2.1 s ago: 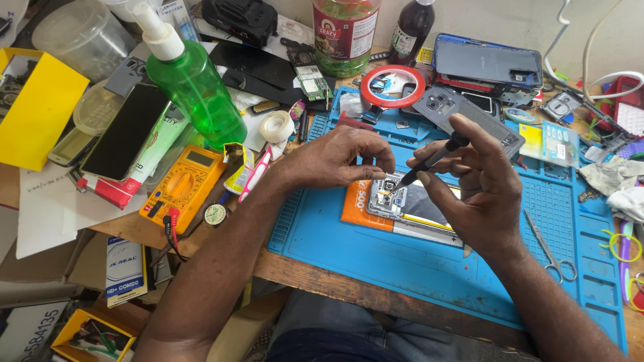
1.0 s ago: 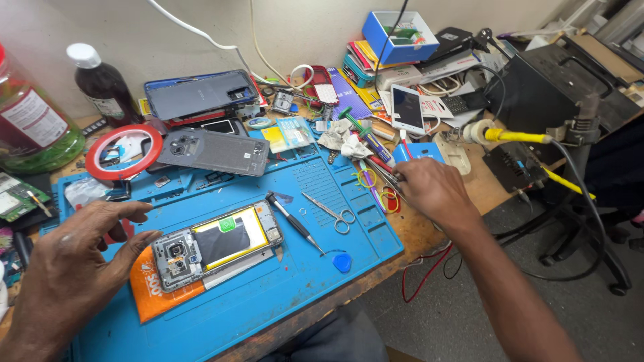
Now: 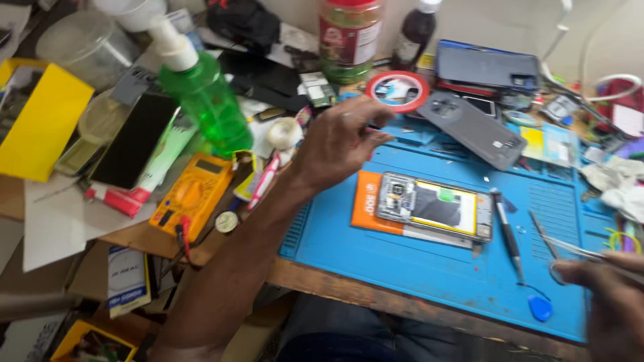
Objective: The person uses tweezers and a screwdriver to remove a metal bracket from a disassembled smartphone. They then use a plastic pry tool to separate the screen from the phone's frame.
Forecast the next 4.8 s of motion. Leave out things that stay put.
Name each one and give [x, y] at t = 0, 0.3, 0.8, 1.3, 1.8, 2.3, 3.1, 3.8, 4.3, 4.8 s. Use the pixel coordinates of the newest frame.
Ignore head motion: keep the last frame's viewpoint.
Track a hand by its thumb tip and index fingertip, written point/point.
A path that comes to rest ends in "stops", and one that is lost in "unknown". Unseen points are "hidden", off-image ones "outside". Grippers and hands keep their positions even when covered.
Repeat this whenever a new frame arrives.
long metal tweezers: [589, 253] [462, 247] [452, 241] [449, 239] [446, 237] [444, 236] [451, 205] [454, 201] [460, 193] [424, 163]
right hand: [604, 266]/[593, 241] [423, 233]/[417, 217] [408, 226]/[402, 209] [405, 225]/[400, 209] [404, 224]/[399, 207] [403, 223]/[399, 205] [414, 205]/[403, 198] [417, 202]/[405, 197] [429, 198]/[421, 190] [417, 162]/[411, 165]

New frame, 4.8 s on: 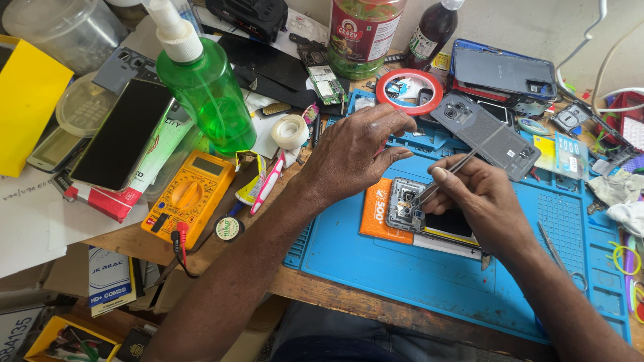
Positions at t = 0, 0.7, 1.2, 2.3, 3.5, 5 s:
long metal tweezers: [448, 173] [450, 161] [431, 166] [357, 156] [412, 290] [448, 279]
left hand: [413, 157]/[409, 129] [412, 157]/[408, 130] [411, 155]/[409, 128] [302, 52]/[300, 28] [311, 49]/[304, 30] [322, 54]/[317, 35]
right hand: [441, 171]/[433, 173] [429, 173]/[422, 177] [418, 169]/[409, 167] [355, 186]/[353, 173] [425, 292]/[392, 257] [431, 269]/[407, 244]

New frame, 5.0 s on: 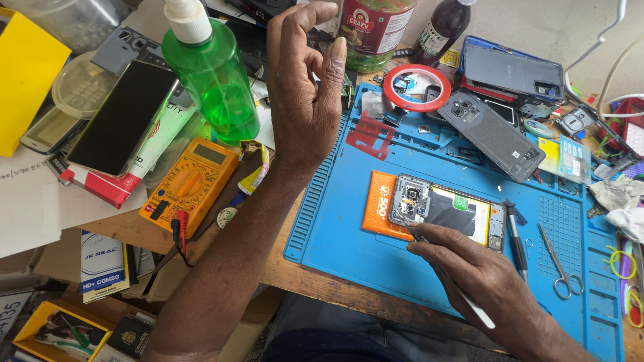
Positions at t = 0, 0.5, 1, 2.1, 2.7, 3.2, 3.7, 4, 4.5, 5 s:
long metal tweezers: [453, 282] [437, 284] [439, 283] [445, 273] [442, 276] [441, 272] [441, 273] [441, 273] [441, 273] [449, 283]
left hand: [339, 43]/[335, 23] [341, 43]/[337, 23] [347, 48]/[343, 29] [419, 192]/[403, 207] [414, 204]/[404, 209] [419, 195]/[399, 206] [411, 198]/[403, 206] [418, 197]/[398, 207] [411, 195]/[401, 205] [413, 193]/[401, 199]
right hand: [435, 271]/[413, 245] [436, 280]/[409, 252] [432, 278]/[412, 256] [435, 280]/[421, 262] [427, 278]/[417, 260] [429, 276]/[418, 258] [431, 277]/[419, 257] [430, 277]/[419, 257] [431, 275]/[420, 255] [435, 277]/[426, 257]

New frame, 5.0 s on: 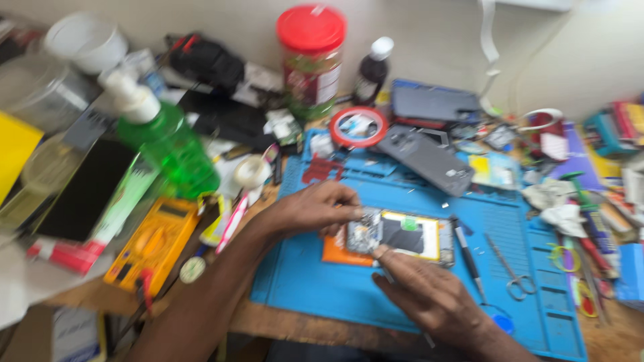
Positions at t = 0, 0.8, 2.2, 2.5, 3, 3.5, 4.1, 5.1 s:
long metal tweezers: [402, 292] [409, 282] [521, 175] [521, 177] [525, 177] [512, 168] [514, 168] [524, 229]
left hand: [363, 214]/[356, 221] [416, 158]/[428, 156] [425, 189]/[444, 174] [424, 191]/[445, 173] [425, 189]/[442, 174] [401, 189]/[427, 164] [415, 186]/[444, 167] [395, 147]/[403, 132]
right hand: [391, 288]/[378, 270] [395, 286]/[386, 272] [520, 172]/[496, 167] [518, 173]/[494, 169] [516, 171]/[500, 167] [491, 162]/[480, 167] [491, 165]/[478, 170] [525, 241]/[535, 226]

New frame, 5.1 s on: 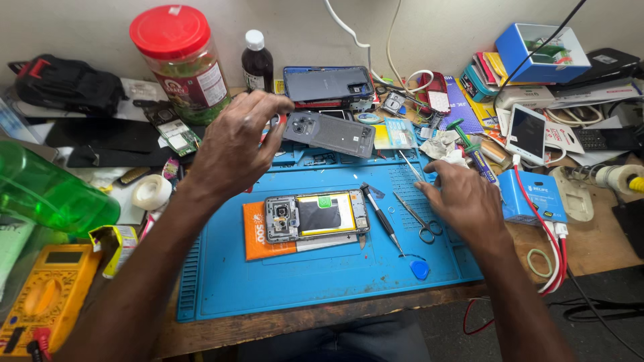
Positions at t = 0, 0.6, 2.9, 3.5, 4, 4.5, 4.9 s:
black precision screwdriver: [382, 218] [392, 173] hidden [268, 183] [241, 199] [252, 194] [271, 168]
left hand: [281, 128]/[285, 112] [260, 247]/[257, 191] unknown
right hand: [423, 185]/[429, 170] [390, 193]/[390, 164] [257, 207]/[257, 178] [284, 188]/[264, 156] [253, 220]/[243, 177] [260, 217]/[249, 164] [277, 187]/[282, 125]

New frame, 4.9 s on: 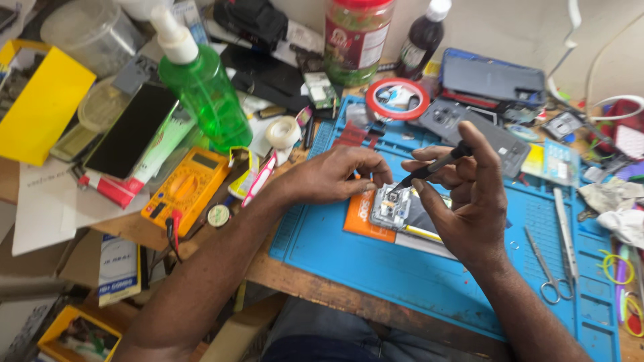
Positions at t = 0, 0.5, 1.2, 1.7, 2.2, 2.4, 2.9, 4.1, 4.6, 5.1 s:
black precision screwdriver: [433, 167] [471, 149] [515, 131] [516, 129] [441, 164] [430, 170] [427, 173] [424, 175] stops
left hand: [370, 189]/[386, 180] [374, 212]/[373, 210] [409, 159]/[401, 155] [404, 146]/[409, 146] [404, 170]/[417, 157] [405, 194]/[422, 164] [407, 195]/[424, 164] [414, 195]/[435, 148] [414, 191]/[440, 155] [413, 204]/[432, 165]
right hand: [416, 187]/[463, 126] [454, 163]/[519, 109] [491, 146]/[589, 83] [492, 146]/[576, 85] [427, 182]/[464, 124] [415, 190]/[443, 138] [414, 192]/[438, 141] [422, 189]/[426, 154] stops

